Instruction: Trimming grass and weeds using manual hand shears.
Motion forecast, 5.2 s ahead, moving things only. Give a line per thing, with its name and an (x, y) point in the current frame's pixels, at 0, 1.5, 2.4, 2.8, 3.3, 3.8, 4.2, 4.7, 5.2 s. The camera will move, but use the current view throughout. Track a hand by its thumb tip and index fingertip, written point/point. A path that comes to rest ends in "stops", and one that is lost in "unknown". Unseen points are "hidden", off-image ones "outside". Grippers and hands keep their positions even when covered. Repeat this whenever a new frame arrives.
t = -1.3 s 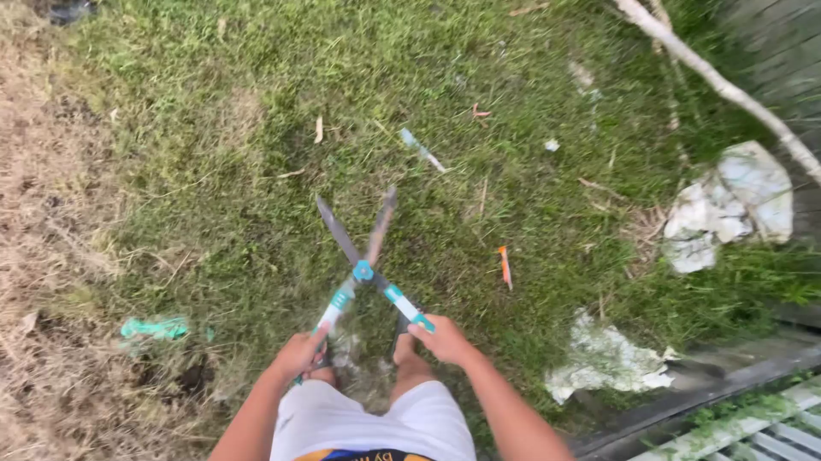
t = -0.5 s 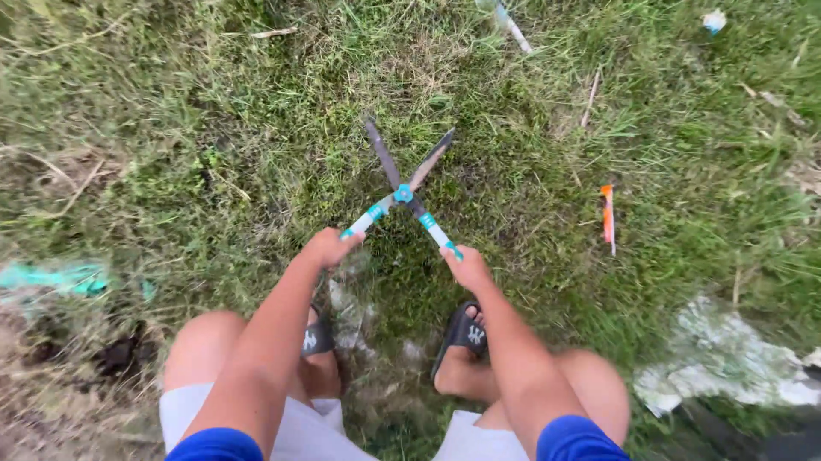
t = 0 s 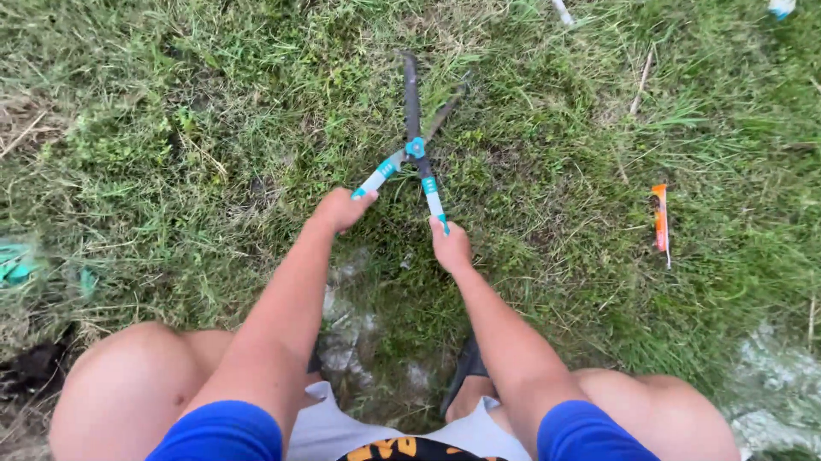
hedge shears with teal and white handles: (416, 149) (462, 188) (451, 135) (389, 109) (362, 57) (361, 55) (387, 58) (430, 76) (434, 64)
left hand: (375, 196)/(353, 216) (416, 219)/(388, 233) (410, 184)/(391, 202) (345, 153)/(337, 176) (330, 105)/(326, 128) (347, 110)/(340, 135) (365, 117)/(364, 137) (388, 118)/(376, 135) (411, 117)/(399, 135)
right hand: (432, 219)/(439, 238) (472, 254)/(478, 272) (471, 207)/(478, 224) (434, 167)/(451, 185) (398, 118)/(413, 143) (375, 121)/(383, 147) (411, 125)/(422, 149) (456, 142)/(466, 166) (434, 132)/(435, 159)

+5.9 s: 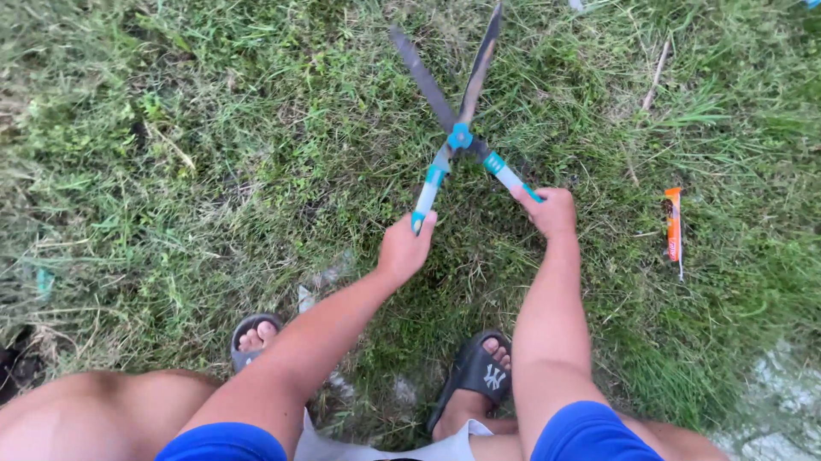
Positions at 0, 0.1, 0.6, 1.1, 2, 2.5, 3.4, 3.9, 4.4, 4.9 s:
hedge shears with teal and white handles: (459, 137) (434, 163) (370, 169) (349, 169) (414, 158) (397, 155) (446, 109) (435, 94) (391, 91) (370, 121)
left hand: (432, 215)/(420, 234) (421, 244)/(409, 260) (378, 241)/(376, 260) (384, 238)/(389, 256) (411, 227)/(408, 251) (417, 222)/(421, 247) (411, 164)/(392, 189) (422, 160)/(414, 185) (408, 166)/(412, 199) (317, 178)/(295, 195)
right hand: (513, 188)/(529, 207) (502, 198)/(521, 214) (431, 204)/(462, 218) (407, 222)/(428, 242) (463, 211)/(483, 234) (443, 215)/(461, 240) (483, 171)/(497, 202) (456, 165)/(460, 192) (440, 158)/(459, 184) (443, 167)/(463, 179)

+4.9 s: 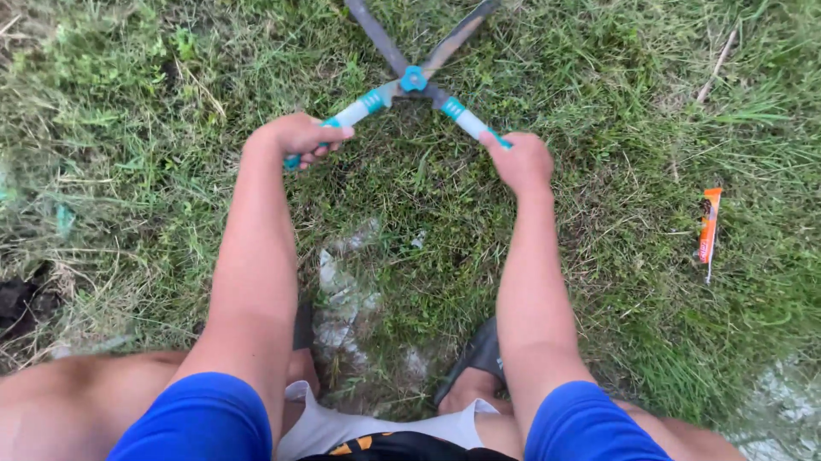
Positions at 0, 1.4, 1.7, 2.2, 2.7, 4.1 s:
hedge shears with teal and white handles: (412, 81) (456, 68) (529, 111) (514, 96) (510, 72) (521, 72)
left hand: (352, 137)/(328, 153) (452, 149)/(449, 179) (465, 150)/(440, 171) (462, 137)/(442, 160) (471, 135)/(458, 160) (490, 148)/(479, 172)
right hand: (481, 137)/(499, 152) (496, 147)/(504, 174) (572, 176)/(579, 199) (543, 166)/(545, 191) (519, 151)/(511, 179) (524, 162)/(523, 192)

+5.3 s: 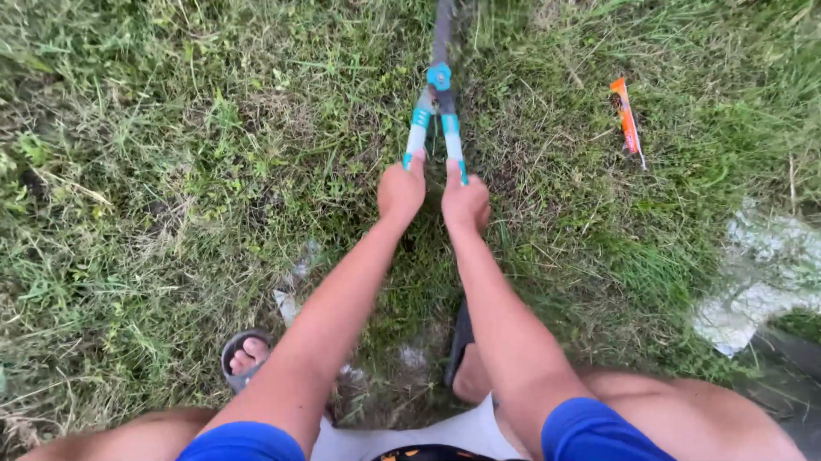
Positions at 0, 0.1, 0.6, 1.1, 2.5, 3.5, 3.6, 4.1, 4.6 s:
hedge shears with teal and white handles: (439, 77) (428, 60) (497, 117) (487, 111) (194, 104) outside outside outside outside
left hand: (419, 152)/(410, 177) (416, 147)/(413, 175) (434, 157)/(406, 167) (445, 157)/(422, 175) (228, 210)/(242, 244) outside outside outside outside
right hand: (451, 158)/(456, 187) (452, 153)/(460, 182) (517, 197)/(527, 224) (480, 186)/(481, 214) (320, 120)/(354, 134) outside/(252, 9) outside outside outside

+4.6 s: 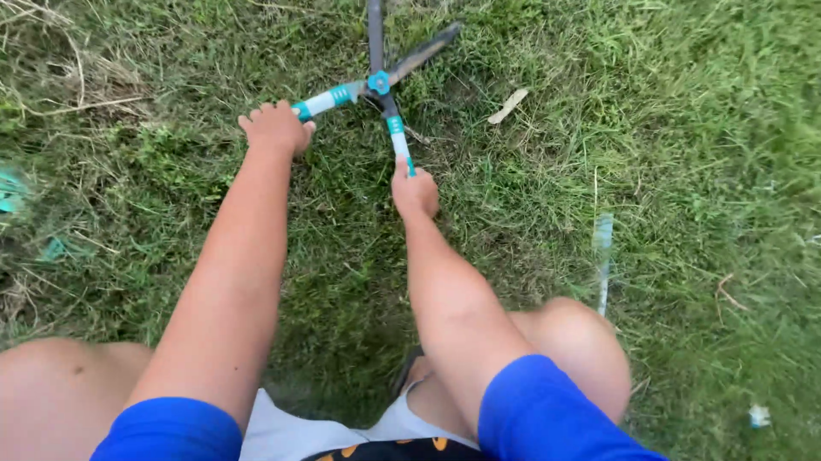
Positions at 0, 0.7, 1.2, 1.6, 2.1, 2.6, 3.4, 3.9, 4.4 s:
hedge shears with teal and white handles: (378, 83) (400, 90) (372, 91) (377, 89) (390, 112) (367, 127) (345, 66) (431, 99) (462, 56)
left hand: (312, 128)/(282, 111) (327, 131)/(307, 154) (316, 112)/(299, 136) (341, 139)/(330, 159) (328, 152)/(315, 165) (308, 150)/(275, 149) (332, 156)/(329, 183) (367, 113)/(353, 143) (419, 112)/(401, 125)
right hand: (400, 157)/(406, 183) (421, 169)/(427, 191) (413, 161)/(417, 189) (384, 161)/(389, 185) (407, 189)/(410, 215) (364, 200)/(366, 221) (365, 160)/(372, 186) (464, 172)/(475, 197) (463, 136)/(463, 161)

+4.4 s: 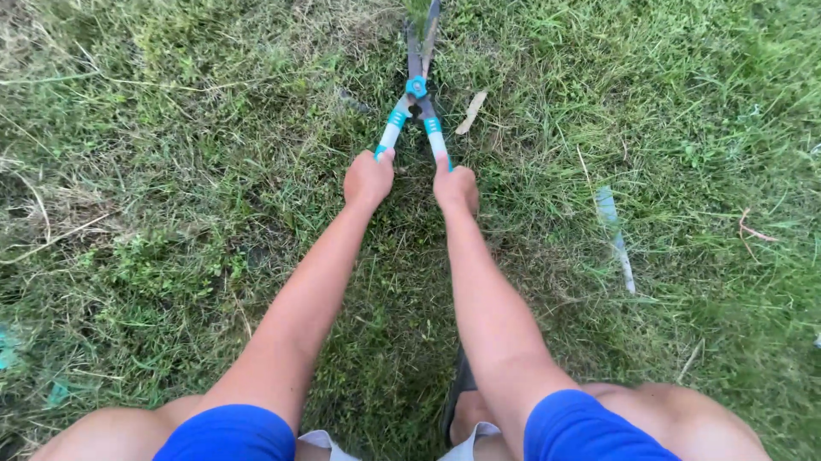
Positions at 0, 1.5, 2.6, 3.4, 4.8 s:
hedge shears with teal and white handles: (416, 87) (462, 124) (326, 156) (300, 150) (323, 144)
left hand: (390, 151)/(376, 167) (425, 180)/(408, 184) (256, 207)/(234, 214) (308, 217)/(306, 243) (310, 210)/(304, 231)
right hand: (440, 160)/(447, 183) (491, 183)/(499, 207) (411, 177)/(439, 187) (346, 207)/(365, 226) (378, 192)/(398, 209)

